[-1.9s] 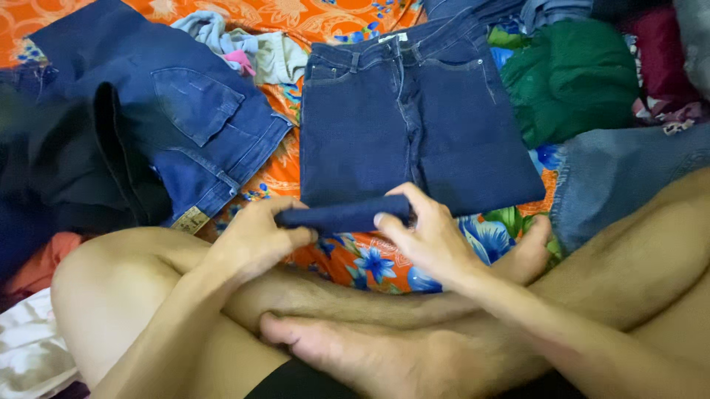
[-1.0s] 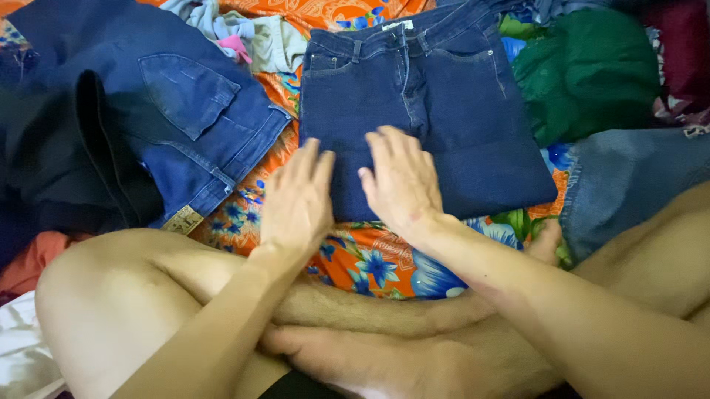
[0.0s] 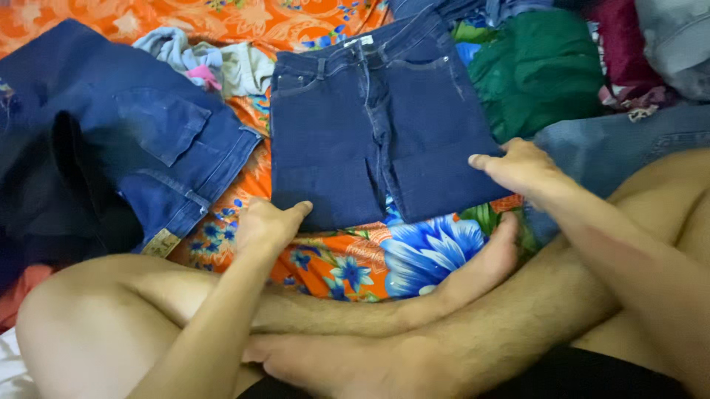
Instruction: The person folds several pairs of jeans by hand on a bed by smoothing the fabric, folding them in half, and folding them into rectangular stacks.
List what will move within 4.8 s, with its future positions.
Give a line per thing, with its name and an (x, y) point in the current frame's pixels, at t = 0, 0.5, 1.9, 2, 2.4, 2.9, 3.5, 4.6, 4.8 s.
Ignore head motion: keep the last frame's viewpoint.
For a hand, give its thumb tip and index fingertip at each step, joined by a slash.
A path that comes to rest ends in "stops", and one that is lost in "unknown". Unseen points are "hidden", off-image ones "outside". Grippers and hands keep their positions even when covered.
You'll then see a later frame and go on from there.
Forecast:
dark navy jeans: (377, 133) (382, 123) (432, 133) (433, 135) (444, 146) (430, 169) (441, 155) (443, 186) (439, 189)
left hand: (308, 213)/(266, 215) (307, 176)/(279, 177) (399, 253)/(396, 183) (378, 241)/(381, 182) (405, 230)/(400, 171) (407, 211)/(399, 213) (412, 241)/(388, 203) (449, 260)/(432, 221) (468, 250)/(434, 228)
right hand: (477, 163)/(499, 158) (461, 165)/(494, 154) (470, 154)/(475, 175) (476, 156)/(477, 178) (514, 140)/(491, 191) (476, 227)/(447, 180) (490, 156)/(475, 133) (500, 191)/(478, 173) (454, 115)/(469, 129)

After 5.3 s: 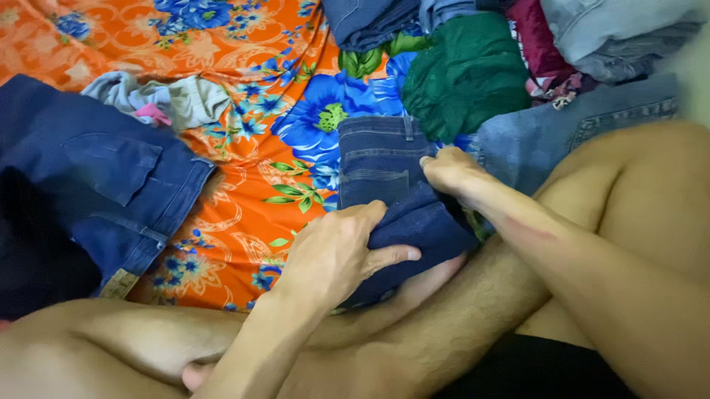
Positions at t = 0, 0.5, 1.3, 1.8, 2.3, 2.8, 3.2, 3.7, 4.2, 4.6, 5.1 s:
dark navy jeans: (397, 199) (390, 197) (377, 219) (366, 184) (375, 196) (383, 172) (383, 177) (390, 180) (382, 177) (383, 176) (375, 158)
left hand: (417, 260)/(377, 240) (434, 261)/(392, 244) (411, 220)/(373, 199) (282, 103)/(312, 112) (316, 202)/(333, 202) (307, 163)/(336, 182) (357, 157)/(335, 170) (393, 171)/(381, 146) (380, 182)/(372, 153) (373, 184)/(331, 152) (344, 165)/(344, 182)
right hand: (425, 163)/(438, 172) (409, 165)/(402, 112) (440, 111)/(394, 177) (388, 170)/(394, 151) (423, 158)/(403, 162) (412, 134)/(405, 144) (393, 126)/(405, 143) (388, 151)/(392, 120) (381, 161)/(383, 134) (406, 148)/(437, 115) (403, 151)/(395, 167)

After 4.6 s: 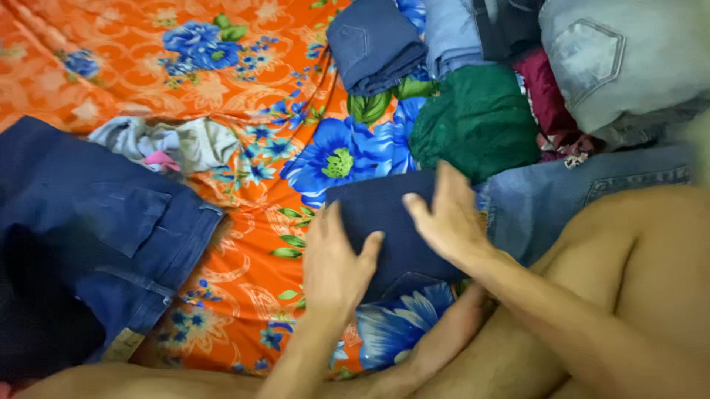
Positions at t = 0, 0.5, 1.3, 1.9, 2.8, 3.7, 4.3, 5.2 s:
dark navy jeans: (390, 235) (383, 223) outside (364, 26) (379, 23) stops
blue cuffed jeans with stars: (111, 233) (111, 233) (111, 233) (111, 233) (111, 233) (127, 214) (293, 200) (282, 217)
left hand: (379, 241)/(337, 206) (352, 228)/(349, 238) (347, 10)/(334, 28) (351, 58)/(340, 85) (348, 103)/(326, 114) (201, 302)/(141, 274) (281, 282)/(259, 316) (231, 339)/(255, 294)
right hand: (411, 202)/(441, 169) (410, 213)/(402, 223) outside (395, 35)/(417, 39) (386, 88)/(396, 74) (221, 224)/(226, 219) (392, 167)/(373, 166) (384, 230)/(371, 175)

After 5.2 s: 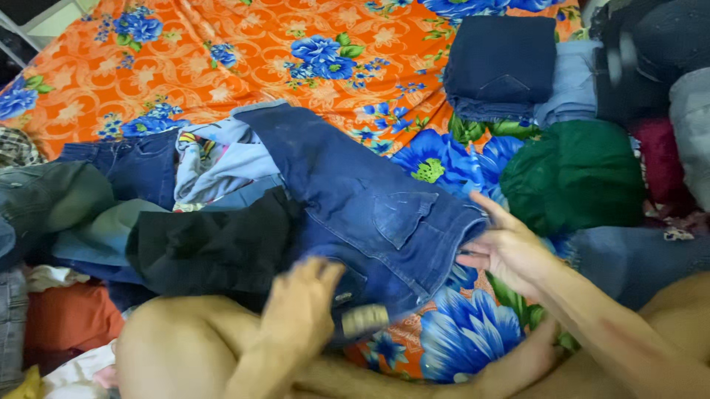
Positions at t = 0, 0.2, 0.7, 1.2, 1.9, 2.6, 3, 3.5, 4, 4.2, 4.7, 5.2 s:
blue cuffed jeans with stars: (366, 216) (355, 229) (417, 223) (411, 219) (392, 238) (357, 169) (359, 195) (371, 207) (373, 208) (378, 205) (368, 197) (367, 197)
black garment: (211, 249) (211, 249) (211, 249) (245, 268) (132, 208) stops
left hand: (315, 311)/(341, 278) (337, 337)/(355, 291) (371, 396)/(349, 290) (313, 288)/(314, 298) (282, 242)/(304, 233) (313, 233)/(296, 230) (272, 225)/(284, 237) (296, 270)/(265, 258) (400, 335)/(417, 290) (395, 320)/(414, 288) (416, 266)/(411, 275) (406, 280)/(403, 283)
right hand: (475, 251)/(469, 198) (466, 236)/(422, 184) (507, 135)/(494, 151) (457, 215)/(445, 205) (516, 190)/(474, 193) (461, 201)/(467, 206) (470, 180)/(460, 194) (463, 277)/(465, 276) (471, 280)/(490, 295) (519, 279)/(494, 247) (476, 246)/(474, 251) (474, 251)/(472, 265)

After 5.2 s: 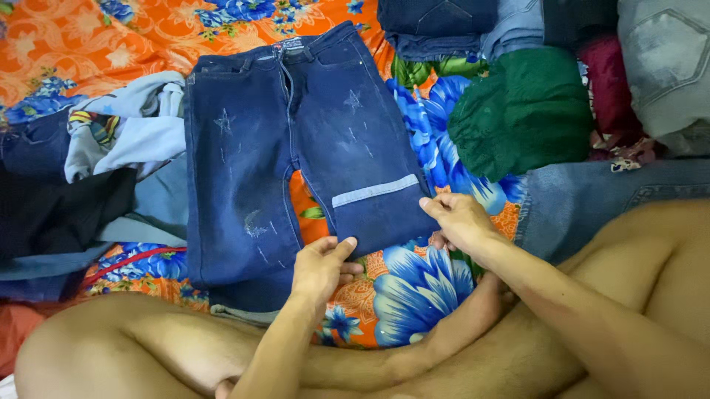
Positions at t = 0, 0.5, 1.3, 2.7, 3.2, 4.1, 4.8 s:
blue cuffed jeans with stars: (302, 161) (303, 163) (298, 165) (296, 181) (286, 178) (301, 168) (299, 173)
left hand: (354, 246)/(354, 249) (359, 251)/(342, 249) (219, 283)/(217, 279) (227, 300)/(238, 291) (205, 299)/(234, 284) (240, 275)/(214, 276) (258, 280)/(261, 264)
right hand: (424, 205)/(424, 220) (427, 214)/(429, 218) (303, 285)/(274, 246) (339, 290)/(319, 275) (299, 277)/(295, 272) (313, 251)/(326, 260) (303, 258)/(299, 247)

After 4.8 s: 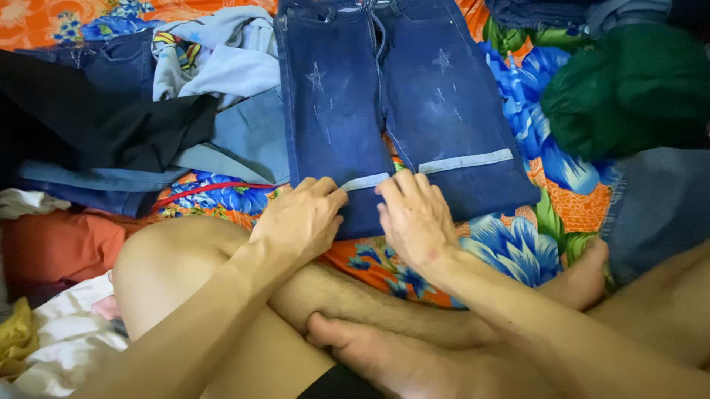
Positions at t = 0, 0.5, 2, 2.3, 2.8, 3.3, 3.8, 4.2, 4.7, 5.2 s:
blue cuffed jeans with stars: (394, 122) (392, 123) (394, 116) (396, 111) (402, 126) (407, 127) (397, 127) (400, 124) (400, 123) (406, 121)
left hand: (335, 228)/(339, 212) (344, 227)/(339, 205) (402, 263)/(372, 208) (396, 241)/(389, 200) (437, 241)/(441, 220) (434, 200)/(432, 200) (426, 178)/(409, 185) (448, 195)/(425, 185) (431, 194)/(402, 183) (467, 204)/(451, 163)
right hand: (384, 211)/(381, 200) (372, 246)/(379, 206) (447, 233)/(437, 191) (498, 222)/(467, 186) (508, 212)/(495, 208) (517, 202)/(509, 174) (507, 168)/(511, 165) (508, 168)/(510, 172) (497, 183)/(512, 161) (468, 193)/(470, 154)

